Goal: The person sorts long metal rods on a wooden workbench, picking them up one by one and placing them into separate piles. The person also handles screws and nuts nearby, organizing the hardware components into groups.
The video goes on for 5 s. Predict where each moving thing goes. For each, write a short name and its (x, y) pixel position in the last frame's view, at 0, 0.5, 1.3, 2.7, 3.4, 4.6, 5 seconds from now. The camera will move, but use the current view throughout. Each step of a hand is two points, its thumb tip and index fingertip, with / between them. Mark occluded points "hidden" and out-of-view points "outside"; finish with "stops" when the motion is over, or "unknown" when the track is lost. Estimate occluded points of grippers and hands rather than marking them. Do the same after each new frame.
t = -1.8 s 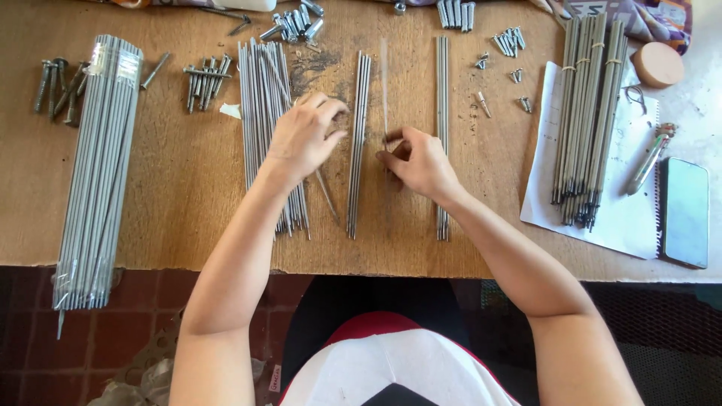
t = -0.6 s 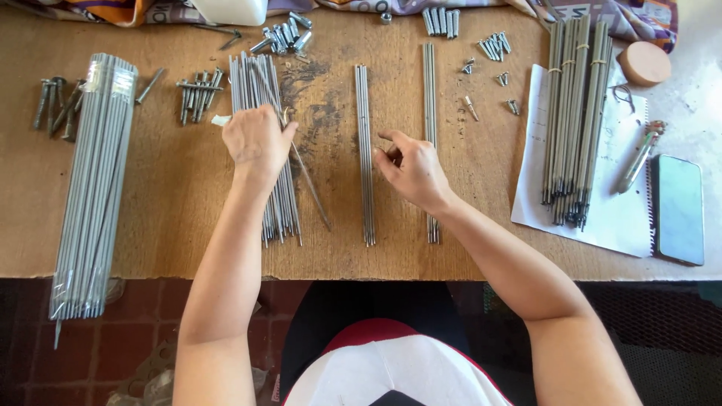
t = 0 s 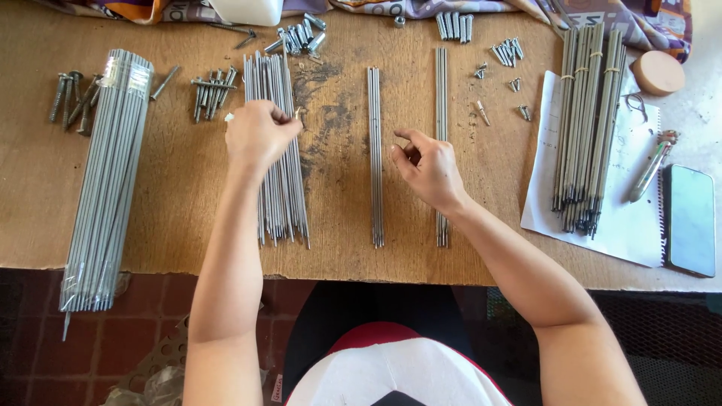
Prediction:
thin metal rod: (282, 141) (371, 152) (398, 160) hidden hidden hidden hidden
thin metal rod: hidden hidden hidden (342, 166) (500, 93) (365, 154) (365, 154)
thin metal rod: hidden hidden hidden (342, 171) (344, 150) (373, 166) (429, 144)
left hand: (299, 127)/(294, 136) (365, 147)/(366, 147) (278, 134)/(258, 129) (343, 129)/(345, 127) (346, 124)/(348, 122) (357, 134)/(358, 136) (370, 145)/(367, 146)
right hand: (394, 149)/(393, 138) (369, 173)/(365, 171) (391, 161)/(397, 145) (377, 171)/(373, 151) (498, 96)/(491, 96) (384, 160)/(382, 139) (442, 149)/(433, 149)

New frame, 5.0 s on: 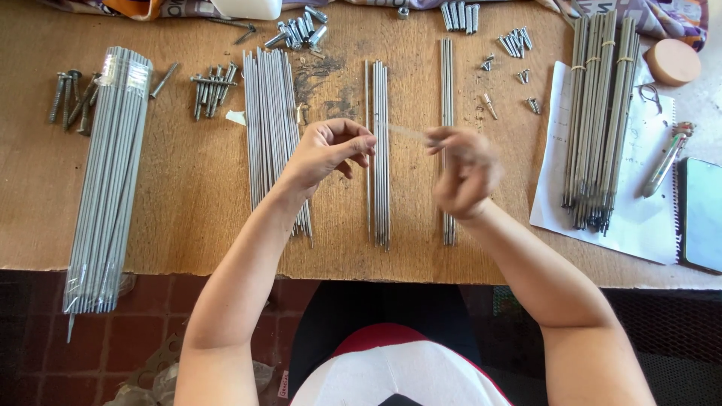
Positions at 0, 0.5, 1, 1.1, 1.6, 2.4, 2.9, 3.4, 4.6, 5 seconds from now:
thin metal rod: (434, 139) (421, 140) (402, 158) (392, 159) (389, 159) hidden hidden hidden hidden hidden
thin metal rod: hidden hidden hidden hidden hidden hidden hidden hidden (368, 187) (379, 151)
left hand: (373, 141)/(370, 141) (371, 155)/(370, 120) (368, 170)/(373, 132) (366, 174)/(372, 131) (370, 171)/(376, 137) (368, 169)/(374, 140) (296, 115)/(291, 107) (256, 117)/(235, 109) (373, 155)/(372, 147) (345, 133)/(345, 128)
right hand: (447, 144)/(438, 144) (415, 137)/(421, 112) (404, 162)/(402, 143) (397, 162)/(394, 141) (396, 183)/(390, 145) (385, 233)/(374, 147) (386, 189)/(381, 135) (386, 174)/(384, 141) (372, 182)/(373, 183) (373, 176)/(376, 168)

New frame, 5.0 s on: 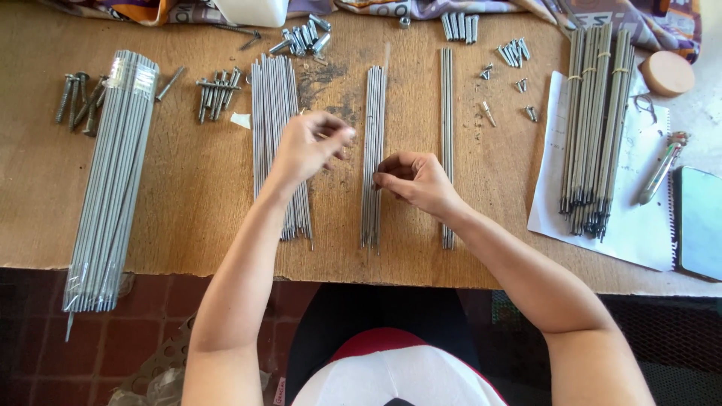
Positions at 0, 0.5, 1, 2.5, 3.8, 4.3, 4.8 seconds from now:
thin metal rod: hidden hidden (254, 148) (382, 137) hidden hidden hidden
thin metal rod: hidden hidden hidden hidden (284, 118) (372, 155) (389, 151)
left hand: (346, 137)/(346, 132) (261, 129)/(248, 130) (256, 126)/(249, 130) (304, 114)/(296, 117) (293, 97)/(299, 107) (358, 131)/(358, 136) (264, 126)/(253, 132)
right hand: (374, 179)/(376, 172) (379, 164)/(383, 161) (380, 161)/(383, 160) (372, 167)/(378, 167) (368, 165)/(370, 171) (370, 174)/(368, 175) (392, 161)/(397, 164)

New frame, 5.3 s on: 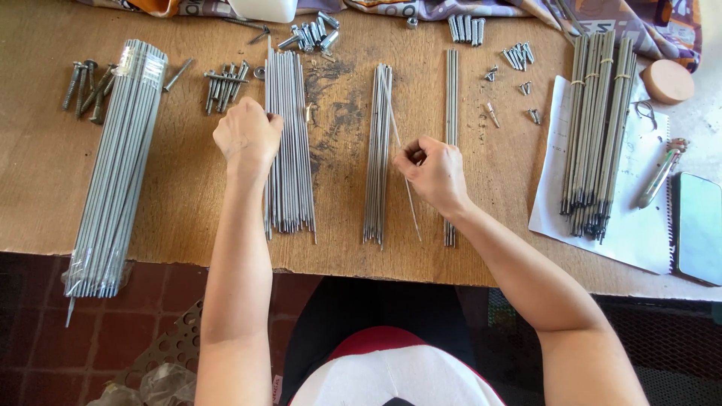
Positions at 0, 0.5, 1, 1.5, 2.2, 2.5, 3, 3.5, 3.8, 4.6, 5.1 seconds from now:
thin metal rod: (270, 126) (312, 115) (365, 136) (377, 147) (398, 157) (398, 155) (398, 155) (398, 155) (398, 155) hidden hidden
thin metal rod: hidden hidden hidden hidden (269, 145) (268, 128) (367, 160) (376, 145) (399, 141) (391, 156) hidden
thin metal rod: hidden hidden hidden hidden hidden hidden hidden hidden hidden (276, 115) (361, 139)
left hand: (271, 119)/(259, 121) (313, 103)/(313, 112) (360, 135)/(362, 139) (349, 124)/(349, 130) (274, 128)/(264, 129) (272, 113)/(265, 115) (363, 138)/(362, 135) (352, 125)/(349, 123) (282, 121)/(266, 121) (280, 102)/(281, 111) (357, 114)/(358, 122)
right hand: (397, 156)/(402, 162) (390, 167)/(395, 168) (381, 166)/(377, 168) (382, 165)/(381, 169) (401, 161)/(404, 169) (400, 155)/(402, 163) (378, 174)/(373, 183) (380, 181)/(376, 178) (395, 163)/(395, 163) (393, 156)/(394, 161) (379, 167)/(373, 172)

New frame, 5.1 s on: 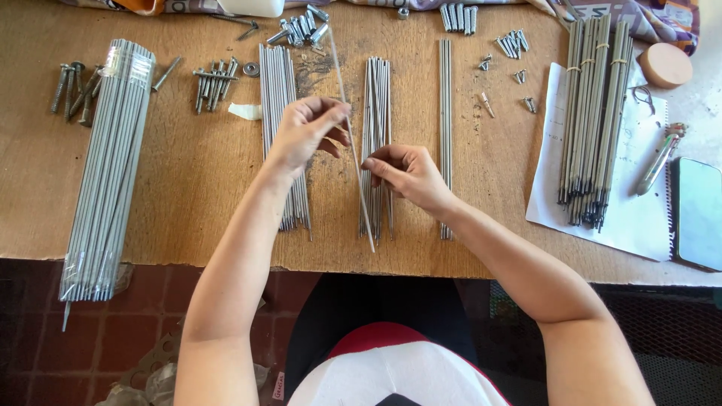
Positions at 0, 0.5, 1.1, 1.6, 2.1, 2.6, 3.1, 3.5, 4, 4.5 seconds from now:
thin metal rod: (351, 133) (362, 138) (491, 105) (399, 141) (386, 144) hidden hidden hidden hidden hidden
thin metal rod: hidden hidden hidden hidden hidden (266, 128) (303, 109) (369, 137) (390, 113) (384, 146)
left hand: (345, 108)/(348, 116) (360, 115)/(358, 123) (284, 87)/(273, 90) (269, 126)/(261, 128) (273, 126)/(263, 128) (267, 121)/(257, 111) (299, 92)/(295, 76) (368, 131)/(367, 114) (294, 112)/(289, 115) (275, 125)/(265, 124)
right hand: (370, 161)/(364, 167) (369, 171)/(360, 156) (464, 111)/(448, 115) (403, 135)/(410, 124) (384, 158)/(389, 137) (384, 154)/(391, 138) (386, 147)/(388, 135) (366, 166)/(364, 175) (381, 156)/(386, 171) (379, 162)/(387, 174)

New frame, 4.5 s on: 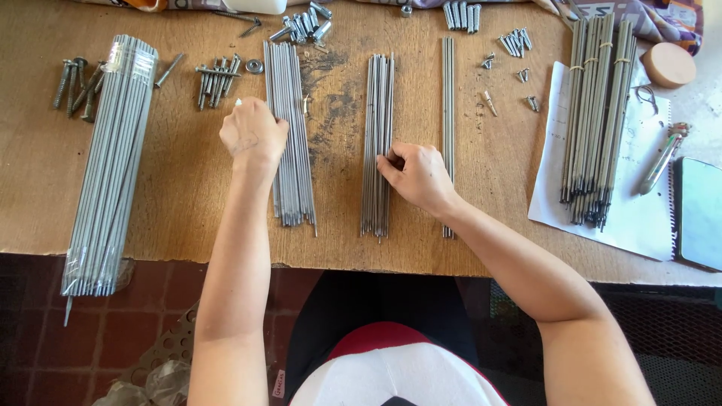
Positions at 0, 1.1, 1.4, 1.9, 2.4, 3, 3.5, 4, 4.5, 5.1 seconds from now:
white tape scrap: (238, 103) (271, 79) (285, 86) (254, 80) (256, 83) (239, 74) (198, 62) (146, 75) (256, 115) (158, 307)
large bunch of loose metal rods: (292, 135) (292, 135) (292, 135) (292, 135) (292, 159) (285, 175) (278, 148) (283, 142) stops
left hand: (277, 123)/(267, 122) (287, 108)/(284, 112) (289, 101)/(276, 110) (270, 82)/(272, 92) (260, 76)/(269, 90) (239, 62)/(255, 68) (191, 67)/(199, 61) (138, 69)/(149, 74) (264, 97)/(264, 113) (157, 284)/(165, 287)
right hand: (381, 160)/(389, 173) (379, 159)/(389, 172) (370, 159)/(378, 173) (281, 120)/(305, 113) (277, 129)/(292, 107) (271, 100)/(273, 104) (281, 107)/(285, 118) (297, 119)/(306, 115) (285, 109)/(277, 107) (312, 128)/(309, 126)

